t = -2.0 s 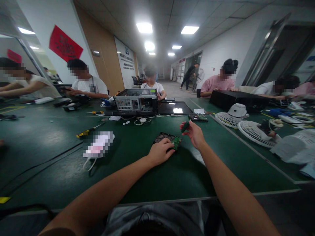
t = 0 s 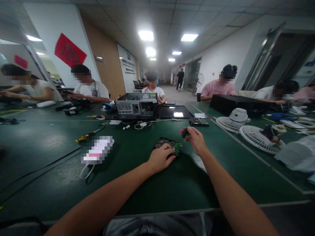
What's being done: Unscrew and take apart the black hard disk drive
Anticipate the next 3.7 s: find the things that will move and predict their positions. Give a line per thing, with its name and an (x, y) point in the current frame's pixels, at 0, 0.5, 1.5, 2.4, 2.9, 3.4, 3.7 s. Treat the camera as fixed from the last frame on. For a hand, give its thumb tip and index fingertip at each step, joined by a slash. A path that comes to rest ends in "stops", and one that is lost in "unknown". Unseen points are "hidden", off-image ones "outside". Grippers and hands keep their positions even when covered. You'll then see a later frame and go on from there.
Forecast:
right hand: (188, 127)/(184, 129) (189, 127)/(184, 127) (188, 128)/(185, 128) (186, 129)/(184, 129) (183, 131)/(183, 128) stops

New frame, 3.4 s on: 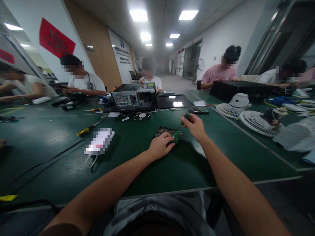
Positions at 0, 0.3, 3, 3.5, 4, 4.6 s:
screwdriver with green and black handle: (184, 121) (183, 121) (192, 120) (208, 132) (195, 116) (194, 118)
right hand: (182, 118)/(183, 115) (182, 118)/(183, 116) (191, 113)/(192, 115) (205, 121)/(208, 121) (194, 117)/(195, 116) (193, 120)/(194, 120)

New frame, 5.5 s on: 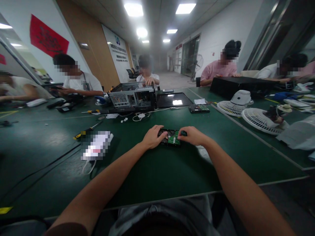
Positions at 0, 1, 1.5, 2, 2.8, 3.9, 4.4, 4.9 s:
screwdriver with green and black handle: (184, 134) (183, 134) (194, 132) (192, 127) (186, 123) stops
left hand: (166, 132)/(164, 127) (165, 132)/(165, 128) (168, 143)/(168, 128) (172, 144)/(169, 128) (168, 145)/(173, 136) stops
right hand: (178, 138)/(179, 137) (177, 139)/(178, 139) (184, 122)/(184, 124) (192, 114)/(190, 119) (192, 114)/(186, 114) (188, 116)/(184, 116) (186, 117)/(186, 119) (189, 115)/(183, 117)

